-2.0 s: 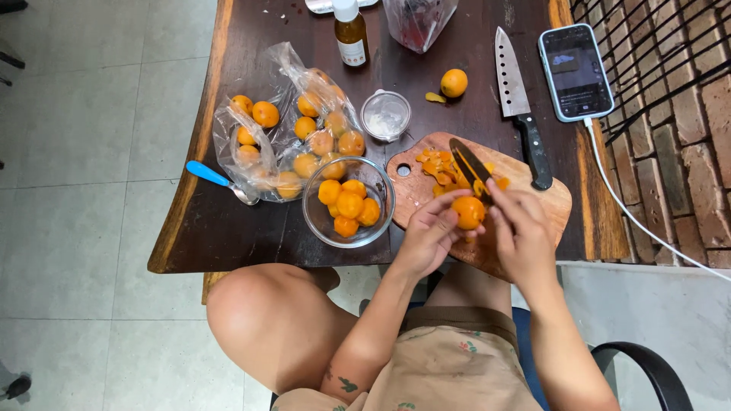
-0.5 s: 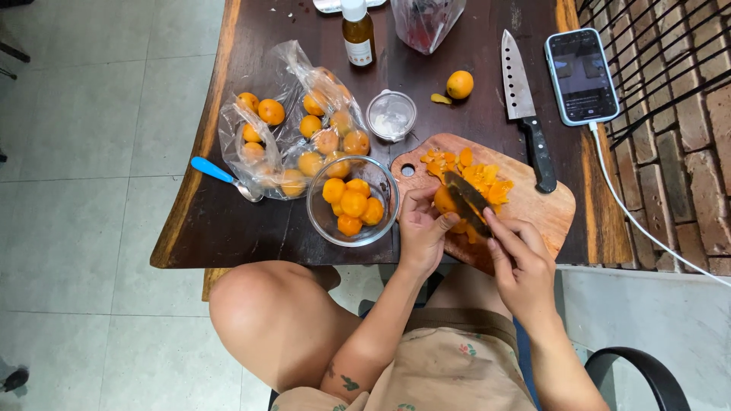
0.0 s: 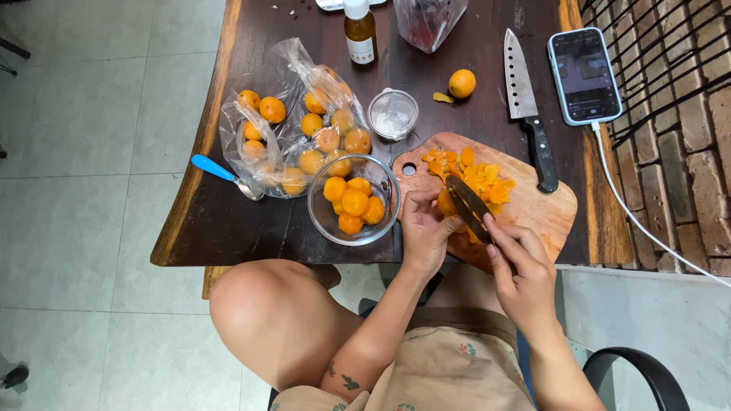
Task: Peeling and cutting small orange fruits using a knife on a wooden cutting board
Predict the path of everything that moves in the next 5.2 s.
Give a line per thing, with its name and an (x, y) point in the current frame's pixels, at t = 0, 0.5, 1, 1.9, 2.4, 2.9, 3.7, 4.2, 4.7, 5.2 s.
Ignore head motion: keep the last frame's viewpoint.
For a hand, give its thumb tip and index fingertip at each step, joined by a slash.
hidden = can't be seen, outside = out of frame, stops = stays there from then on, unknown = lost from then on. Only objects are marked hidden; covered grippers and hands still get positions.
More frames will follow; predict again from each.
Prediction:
small orange fruit: (449, 203) (458, 206) (466, 214) (464, 209) (460, 213) (461, 215) (455, 209) stops
left hand: (459, 216)/(435, 195) (459, 216)/(450, 193) (453, 216)/(465, 201) (446, 213)/(454, 196) (441, 209)/(459, 198) (464, 235)/(460, 196) (446, 217)/(454, 195) (450, 224)/(448, 187) (443, 218)/(446, 189) (450, 226)/(448, 185)

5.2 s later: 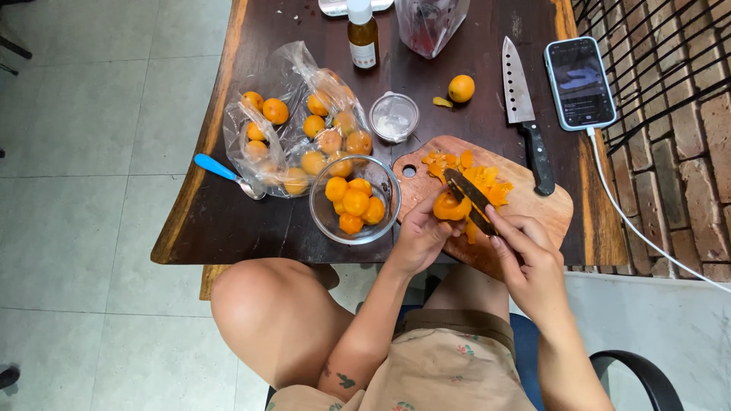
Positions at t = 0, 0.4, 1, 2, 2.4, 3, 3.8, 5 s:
left hand: (450, 226)/(448, 186) (458, 222)/(447, 188) (446, 226)/(445, 195) (457, 230)/(446, 191) (457, 235)/(450, 198) (467, 241)/(451, 190) (461, 237)/(453, 198) (457, 216)/(450, 199)

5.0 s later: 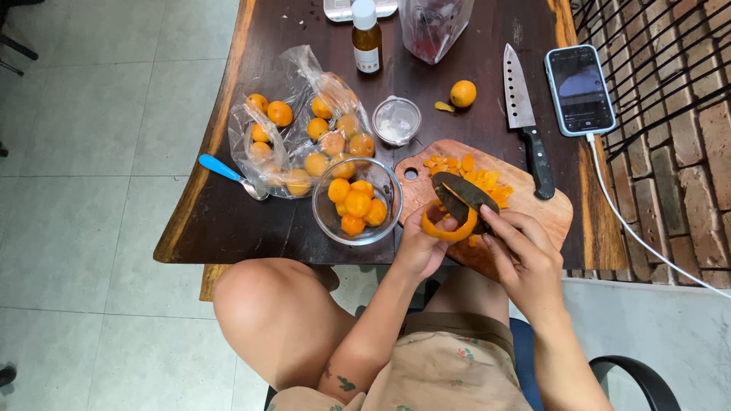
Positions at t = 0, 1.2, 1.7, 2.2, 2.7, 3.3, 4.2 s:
left hand: (458, 218)/(451, 202) (458, 225)/(443, 199) (458, 230)/(446, 205) (458, 232)/(449, 202) (469, 229)/(457, 193) (467, 235)/(453, 203) (463, 221)/(448, 196)
right hand: (487, 231)/(484, 208) (488, 240)/(482, 217) (494, 245)/(486, 219) (495, 247)/(486, 221) (490, 234)/(478, 208) stops

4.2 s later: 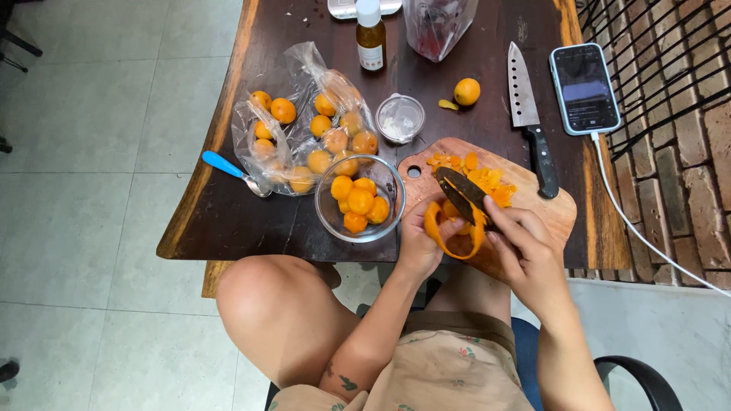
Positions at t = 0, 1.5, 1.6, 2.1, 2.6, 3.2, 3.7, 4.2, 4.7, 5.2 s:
dark slotted peeling knife: (467, 196) (498, 169) (496, 166) (476, 180) (477, 195) (481, 195) (508, 160) (498, 177) (473, 203) (472, 196)
small orange fruit: (453, 211) (486, 195) (482, 195) (467, 201) (456, 203) (462, 210) (466, 199) (455, 192) (447, 194) (447, 195)
left hand: (466, 220)/(451, 195) (480, 288)/(471, 190) (481, 258)/(464, 184) (478, 214)/(469, 185) (466, 215)/(455, 191) (467, 229)/(455, 197) (465, 215)/(454, 181) (450, 198)/(449, 179) (446, 193)/(442, 182) (453, 201)/(440, 178)
right hand: (493, 232)/(487, 202) (522, 204)/(509, 184) (520, 201)/(508, 183) (502, 208)/(489, 191) (505, 225)/(495, 203) (508, 226)/(500, 204) (528, 192)/(519, 169) (507, 208)/(515, 173) (492, 234)/(491, 211) (494, 225)/(491, 205)

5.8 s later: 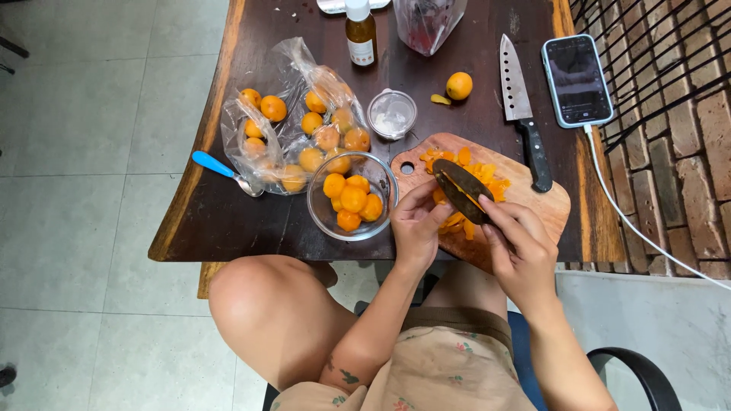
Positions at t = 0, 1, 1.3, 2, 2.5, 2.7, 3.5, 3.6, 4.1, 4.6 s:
dark slotted peeling knife: (464, 192) (466, 180) (471, 186) (489, 174) (492, 179) (489, 179) (479, 171) (479, 171) (629, 40) (579, 15)
small orange fruit: (443, 198) (455, 204) (452, 199) (453, 194) (454, 188) (454, 189) (451, 184) (451, 183) (456, 185) (456, 188)
left hand: (454, 205)/(437, 181) (457, 210)/(445, 187) (451, 207)/(442, 184) (447, 204)/(440, 182) (454, 199)/(445, 171) (451, 194)/(445, 172) (451, 188)/(447, 174) (450, 187)/(446, 173) (457, 192)/(453, 177) (456, 195)/(453, 178)
right hand: (489, 219)/(483, 198) (490, 214)/(485, 189) (497, 219)/(487, 195) (516, 219)/(494, 181) (514, 215)/(514, 183) (511, 210)/(510, 181) (501, 195)/(500, 169) (502, 195)/(500, 169) (611, 99)/(646, 8) (586, 59)/outside

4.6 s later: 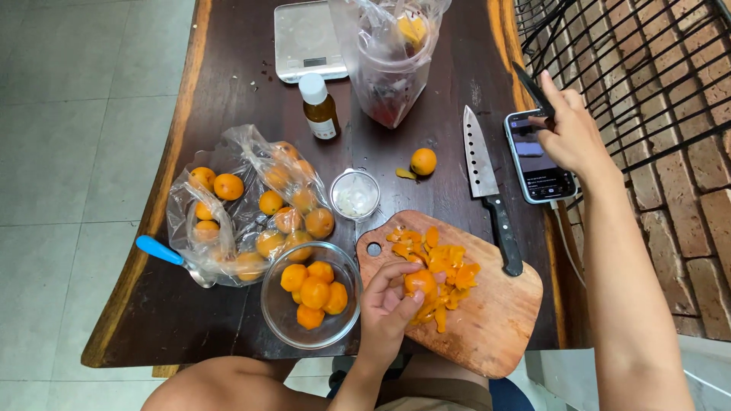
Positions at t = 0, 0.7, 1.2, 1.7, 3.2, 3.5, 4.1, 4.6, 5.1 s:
dark slotted peeling knife: (535, 91) (592, 145) (586, 164) (584, 167) (571, 153) (584, 142) (601, 136) (522, 88) (559, 68)
right hand: (545, 133)/(543, 73) (600, 188)/(610, 115) (595, 207)/(601, 137) (592, 207)/(601, 139) (581, 195)/(590, 126) (586, 184)/(602, 117) (600, 182)/(623, 107) (534, 128)/(534, 62) (558, 116)/(577, 37)

